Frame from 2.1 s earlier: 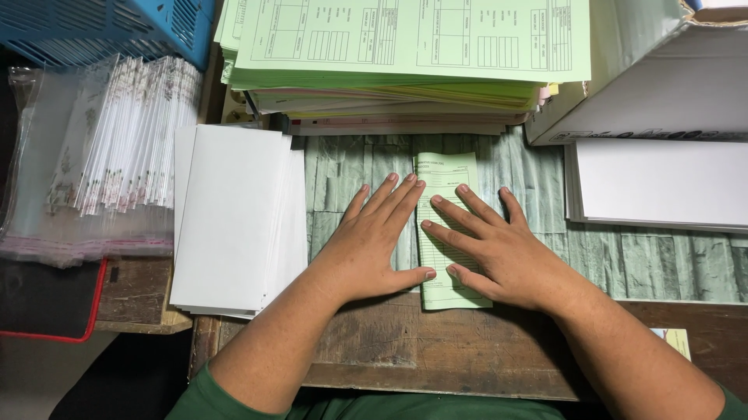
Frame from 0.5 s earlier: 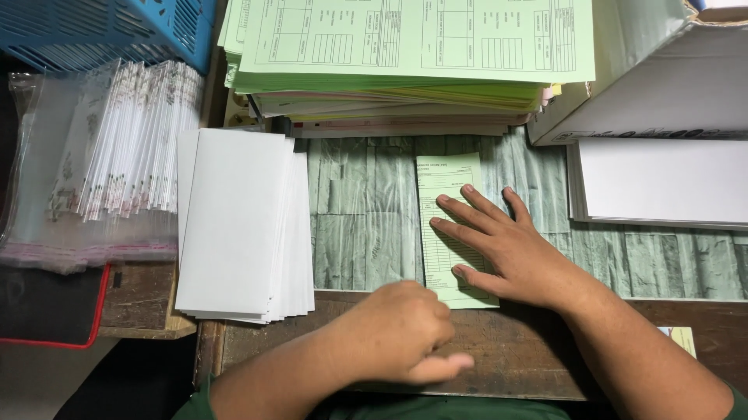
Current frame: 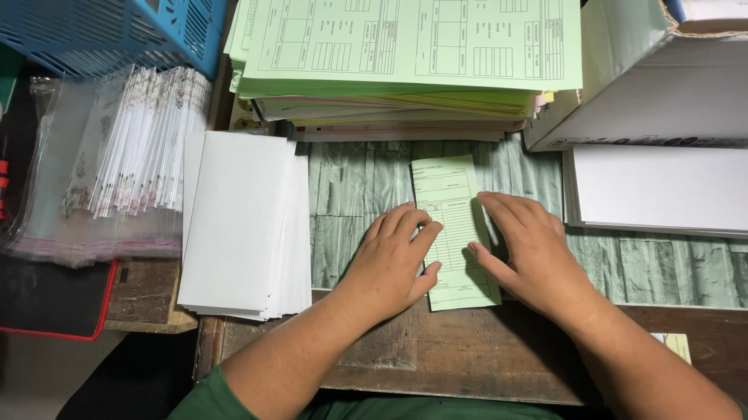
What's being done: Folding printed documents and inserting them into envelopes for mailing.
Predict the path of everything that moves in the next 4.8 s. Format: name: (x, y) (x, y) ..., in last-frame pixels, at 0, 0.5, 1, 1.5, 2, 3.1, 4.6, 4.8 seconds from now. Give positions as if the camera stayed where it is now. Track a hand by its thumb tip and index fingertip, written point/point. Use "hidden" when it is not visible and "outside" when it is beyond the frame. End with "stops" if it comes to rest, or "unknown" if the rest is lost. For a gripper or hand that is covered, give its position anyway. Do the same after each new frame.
folded green printed form: (456, 232) (447, 232) (446, 233) (448, 232) (446, 230) (461, 231) (431, 252) (434, 252)
left hand: (434, 264)/(437, 230) (426, 263)/(430, 229) (424, 266)/(444, 231) (425, 271)/(455, 228) (438, 274)/(417, 197) (429, 236)/(386, 157) (434, 240)/(435, 204) (437, 242)/(437, 208)
right hand: (473, 250)/(475, 199) (458, 258)/(442, 228) (464, 254)/(453, 209) (482, 231)/(483, 196) (465, 256)/(461, 210) (474, 245)/(499, 174) (618, 237)/(613, 185) (624, 229)/(622, 191)

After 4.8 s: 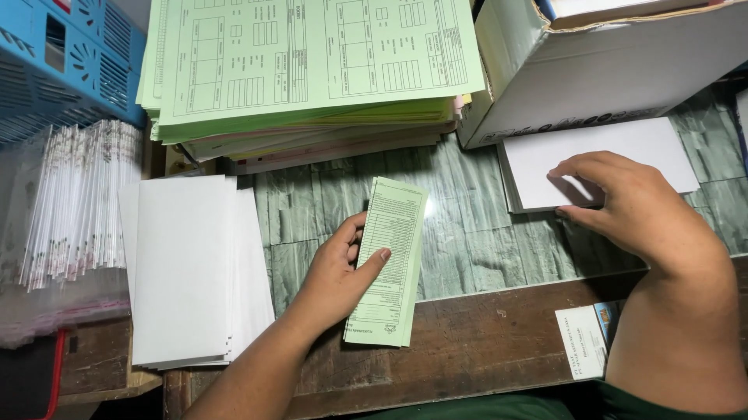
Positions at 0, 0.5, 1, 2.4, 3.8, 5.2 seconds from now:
folded green printed form: (387, 262) (387, 262) (378, 244) hidden (356, 185) (356, 185)
white envelope with patterned flap: (598, 163) (586, 155) (485, 269) (391, 266) (418, 239) (342, 224)
left hand: (387, 253)/(385, 219) (382, 250)/(369, 200) (386, 248)/(366, 202) (372, 250)/(371, 220) (400, 295)/(334, 203) (331, 264)/(275, 179)
right hand: (562, 209)/(555, 173) (618, 168)/(596, 138) (523, 216)/(537, 200) (433, 250)/(428, 199) (424, 257)/(433, 228) (400, 291)/(399, 268)

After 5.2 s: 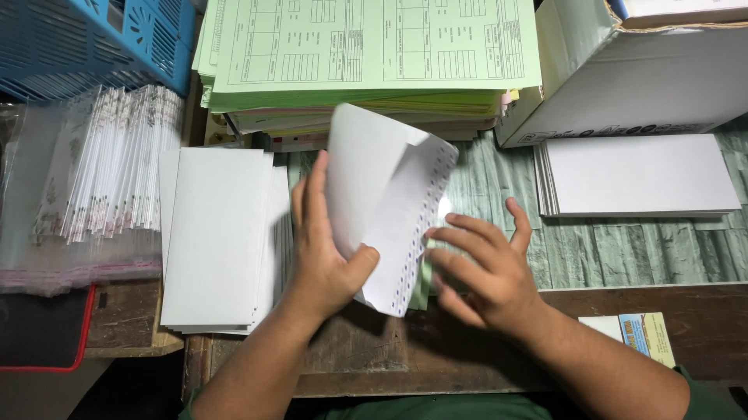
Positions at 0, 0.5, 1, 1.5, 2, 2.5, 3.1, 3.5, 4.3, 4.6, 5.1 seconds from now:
folded green printed form: (428, 266) (444, 241) (480, 235) (495, 242) (500, 246) (510, 205) (479, 216) (471, 230) (479, 233) (469, 225) hidden
white envelope with patterned flap: (383, 208) (356, 212) (387, 218) (391, 215) (388, 214) (381, 203) (386, 205) (386, 208) (428, 222) (427, 222) (440, 231)
left hand: (367, 246)/(321, 157) (357, 242)/(292, 154) (383, 240)/(312, 163) (389, 231)/(319, 160) (397, 232)/(319, 162) (402, 230)/(317, 163) (406, 236)/(323, 164) (409, 241)/(329, 167) (412, 237)/(373, 175) (401, 226)/(393, 184) (422, 239)/(415, 200)
right hand: (430, 280)/(431, 257) (410, 266)/(411, 234) (482, 284)/(494, 191) (492, 297)/(505, 208) (504, 255)/(501, 229) (495, 255)/(508, 206) (466, 265)/(563, 185) (469, 271)/(474, 217) (459, 275)/(466, 216) (470, 252)/(485, 196) (467, 248)/(482, 207)

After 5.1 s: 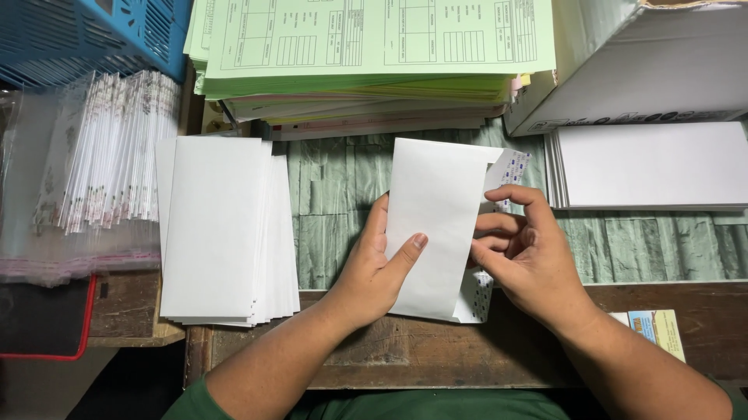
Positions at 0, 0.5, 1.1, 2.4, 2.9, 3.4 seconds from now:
white envelope with patterned flap: (442, 229) (416, 215) (472, 282) (205, 235) (182, 241) (182, 241)
left hand: (423, 235)/(417, 194) (406, 217)/(395, 188) (366, 237)/(437, 249) (246, 270)/(178, 229) (329, 178)/(318, 132) (351, 88)/(369, 80)
right hand: (470, 244)/(487, 202) (516, 214)/(489, 237) (526, 248)/(518, 235) unknown

